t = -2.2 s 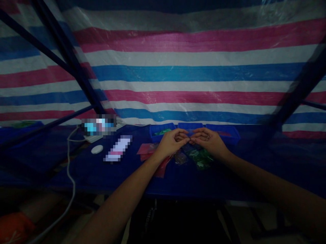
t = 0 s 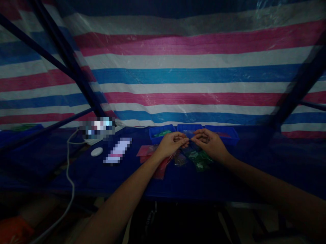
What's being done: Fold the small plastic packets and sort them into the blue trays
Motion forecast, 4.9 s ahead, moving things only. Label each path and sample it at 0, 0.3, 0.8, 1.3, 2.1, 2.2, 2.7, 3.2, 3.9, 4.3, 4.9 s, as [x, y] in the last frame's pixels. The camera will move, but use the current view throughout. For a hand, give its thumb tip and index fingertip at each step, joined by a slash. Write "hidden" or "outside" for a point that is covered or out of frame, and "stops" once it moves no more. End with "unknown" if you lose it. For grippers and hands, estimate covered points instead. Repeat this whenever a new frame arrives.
small clear plastic packet: [190, 140] [190, 141] [192, 141] [188, 143] [187, 142] [188, 143] [189, 140] [200, 125] hidden hidden hidden
left hand: [189, 140]/[188, 139] [190, 141]/[189, 141] [190, 142]/[190, 141] [190, 143]/[191, 144] [187, 140]/[187, 139] [188, 142]/[186, 139] [188, 140]/[183, 134] [188, 149]/[192, 143] [187, 141]/[189, 138] [190, 142]/[188, 135] [190, 143]/[191, 143]
right hand: [194, 140]/[195, 135] [194, 141]/[196, 135] [195, 143]/[196, 135] [192, 143]/[192, 136] [194, 140]/[193, 136] [195, 139]/[193, 134] [192, 142]/[193, 135] [203, 128]/[205, 123] [194, 141]/[191, 135] [195, 140]/[196, 134] [193, 141]/[194, 137]

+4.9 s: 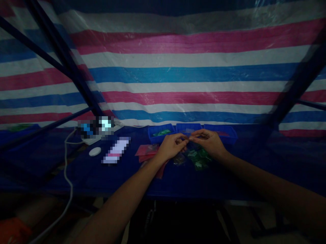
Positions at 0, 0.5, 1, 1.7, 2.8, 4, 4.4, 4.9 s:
small clear plastic packet: [189, 140] [185, 142] [187, 141] [188, 141] [189, 142] [188, 139] [188, 140] [195, 127]
left hand: [189, 143]/[190, 142] [185, 139]/[186, 137] [187, 143]/[183, 138] [188, 141]/[182, 137] [188, 144]/[191, 142] [189, 142]/[185, 137] [188, 138]/[184, 129] [190, 150]/[191, 144]
right hand: [192, 140]/[193, 136] [192, 143]/[189, 140] [191, 141]/[191, 137] [192, 141]/[192, 136] [192, 141]/[192, 133] [193, 140]/[193, 135] [192, 143]/[192, 137] [199, 130]/[203, 128]

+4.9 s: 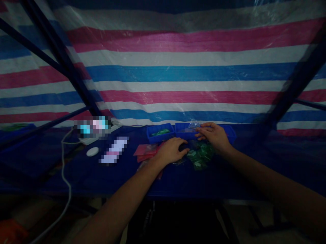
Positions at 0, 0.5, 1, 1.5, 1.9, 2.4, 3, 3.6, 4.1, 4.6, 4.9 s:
small clear plastic packet: hidden [183, 146] [188, 138] [187, 140] [187, 139] [188, 138] [187, 139] [186, 138] [189, 139] stops
left hand: [189, 149]/[190, 144] [182, 147]/[189, 140] [187, 141]/[188, 133] [187, 145]/[189, 136] [189, 144]/[189, 137] [184, 138]/[188, 135] [188, 141]/[185, 139] [186, 139]/[181, 135] [187, 140]/[183, 134] [191, 141]/[192, 139] [191, 141]/[192, 139]
right hand: [198, 129]/[201, 128] [195, 133]/[195, 132] [192, 139]/[192, 132] [190, 140]/[191, 136] [190, 140]/[191, 134] [192, 138]/[192, 135] [191, 139]/[190, 134] [191, 141]/[191, 135] [192, 141]/[193, 135] [192, 140]/[191, 133] [192, 140]/[191, 132]

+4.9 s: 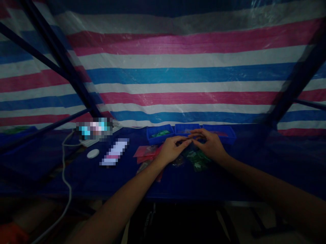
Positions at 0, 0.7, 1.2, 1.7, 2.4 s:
left hand: [190, 142]/[192, 140] [187, 142]/[188, 141] [189, 142]/[191, 141] [184, 136]/[187, 137] [188, 143]/[184, 128]
right hand: [192, 141]/[191, 133] [194, 140]/[191, 133] [193, 138]/[193, 132] [190, 144]/[188, 140] [191, 141]/[190, 135]

